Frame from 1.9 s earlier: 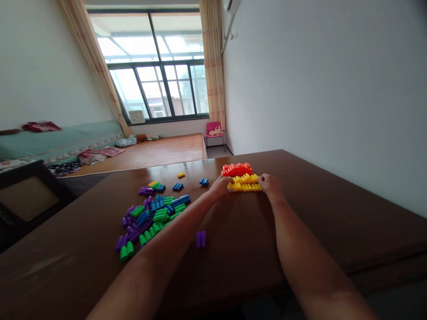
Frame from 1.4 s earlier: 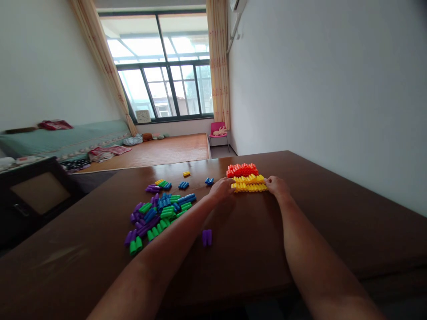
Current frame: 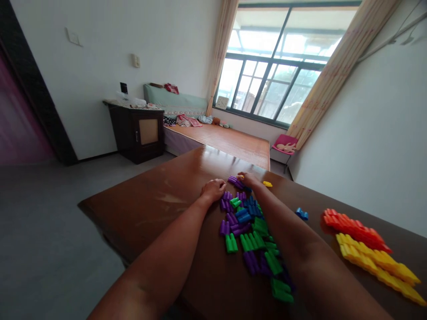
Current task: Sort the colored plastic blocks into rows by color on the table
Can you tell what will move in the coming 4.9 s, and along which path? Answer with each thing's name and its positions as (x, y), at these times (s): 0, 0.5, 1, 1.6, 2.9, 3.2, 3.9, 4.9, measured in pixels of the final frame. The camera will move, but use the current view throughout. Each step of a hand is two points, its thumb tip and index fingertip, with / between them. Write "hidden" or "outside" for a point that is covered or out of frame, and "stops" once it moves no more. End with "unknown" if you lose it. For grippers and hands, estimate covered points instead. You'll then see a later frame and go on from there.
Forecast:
yellow plastic block: (268, 184) (268, 184) (279, 189) (420, 262) (405, 273) hidden hidden hidden
left hand: (226, 185)/(225, 187) (225, 185)/(225, 186) (225, 185)/(225, 186) (225, 183)/(223, 183) (227, 185)/(223, 184) (227, 185)/(224, 185) (226, 185)/(224, 186) (234, 191)/(238, 190)
right hand: (238, 177)/(238, 174) (269, 179)/(268, 180) (279, 193)/(275, 188) (411, 265)/(406, 252) (402, 275)/(398, 273) (393, 278)/(393, 274) unknown

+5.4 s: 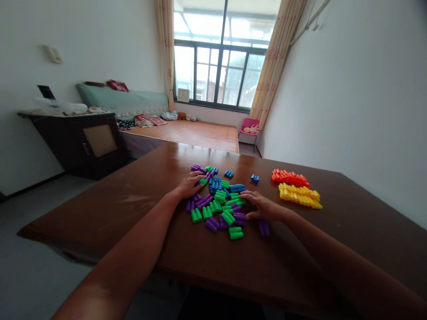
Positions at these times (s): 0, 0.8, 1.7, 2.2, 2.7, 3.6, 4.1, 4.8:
blue plastic block: hidden hidden (227, 179) (226, 181) (269, 196) (292, 207) stops
pile of green, purple and blue blocks: (217, 203) (214, 194) (199, 183) (197, 187) (201, 184) stops
left hand: (204, 185)/(207, 178) (228, 207)/(232, 204) (218, 193)/(221, 192) (212, 185)/(217, 180) (206, 178)/(211, 177) (236, 189)/(241, 192) (279, 197)/(275, 181) (290, 195)/(280, 178)
right hand: (247, 219)/(239, 198) (232, 175)/(230, 171) (228, 182)/(229, 176) (228, 184)/(226, 177) (271, 192)/(266, 190) (299, 202)/(298, 199) (307, 204)/(314, 189) (298, 196)/(307, 184)

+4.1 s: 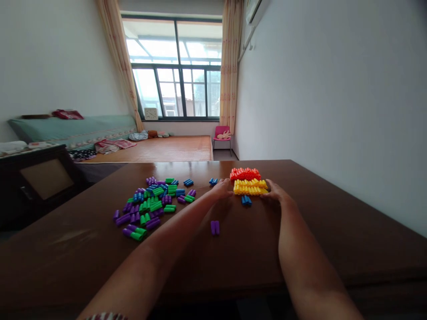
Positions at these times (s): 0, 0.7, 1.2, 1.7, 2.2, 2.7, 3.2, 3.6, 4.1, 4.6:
blue plastic block: (246, 201) (246, 201) (246, 196) (242, 197) (238, 198) (242, 197) stops
blue plastic block: (180, 192) (180, 192) (180, 192) (180, 192) (180, 192) (180, 192) (183, 193) (211, 188) (254, 195) (253, 196)
left hand: (234, 195)/(231, 181) (244, 191)/(235, 177) (190, 186)/(190, 180) (166, 197)/(171, 193) (173, 194)/(175, 184) (175, 193)/(173, 186) (180, 194)/(188, 189) (209, 191)/(209, 187) (212, 183)/(212, 178) (219, 187)/(216, 185)
right hand: (261, 195)/(265, 180) (253, 190)/(260, 177) (247, 205)/(244, 198) unknown

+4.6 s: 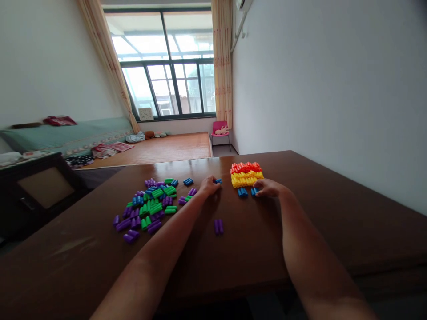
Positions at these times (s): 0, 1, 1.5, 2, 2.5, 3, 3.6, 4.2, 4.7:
blue plastic block: (218, 181) (237, 191) hidden hidden hidden hidden hidden hidden hidden
blue plastic block: (188, 181) (188, 181) (188, 181) (188, 181) (188, 181) (199, 186) (204, 180) (254, 176) (255, 186)
blue plastic block: hidden hidden hidden hidden hidden hidden (154, 188) (187, 178) (240, 187)
left hand: (219, 184)/(216, 183) (235, 197)/(234, 190) (201, 179)/(202, 176) (183, 181)/(185, 177) (151, 200)/(160, 189) (138, 236)/(149, 223) (153, 191)/(155, 186) (186, 184)/(188, 176) (240, 192)/(242, 187)
right hand: (256, 197)/(253, 188) (257, 196)/(253, 187) (244, 180)/(244, 178) (227, 191)/(226, 192) (204, 192)/(196, 190) (202, 190)/(195, 186) (201, 184)/(205, 181) (253, 180)/(253, 171) (253, 192)/(251, 186)

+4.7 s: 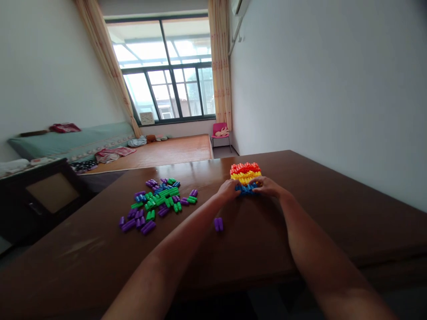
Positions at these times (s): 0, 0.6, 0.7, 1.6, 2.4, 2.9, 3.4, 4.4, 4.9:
blue plastic block: hidden hidden hidden hidden (173, 182) (206, 190) (207, 200) (261, 189) (261, 188)
blue plastic block: hidden hidden hidden hidden (139, 204) (141, 198) (142, 192) (244, 184) (243, 186)
left hand: (239, 192)/(241, 187) (236, 195)/(238, 186) (228, 194)/(230, 186) (146, 203)/(146, 199) (142, 205)/(142, 201) unknown
right hand: (252, 191)/(249, 185) (253, 190)/(251, 183) (253, 183)/(253, 179) (178, 196)/(175, 194) (171, 187)/(170, 183) (202, 191)/(206, 188) (207, 206)/(203, 199) (263, 194)/(259, 186) (261, 193)/(259, 185)

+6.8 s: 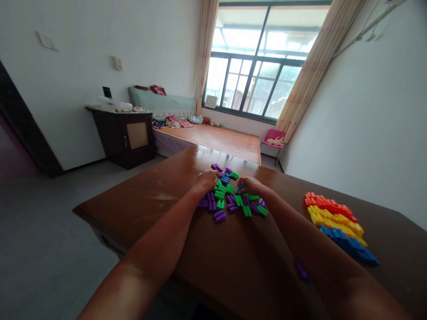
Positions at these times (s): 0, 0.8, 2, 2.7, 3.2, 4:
blue plastic block: (241, 188) (361, 207) (369, 250) (371, 254) hidden hidden
right hand: (241, 192)/(240, 186) (365, 212)/(355, 201) (383, 264)/(371, 241) (391, 261)/(379, 247) (335, 217)/(328, 211) (227, 180)/(224, 176)

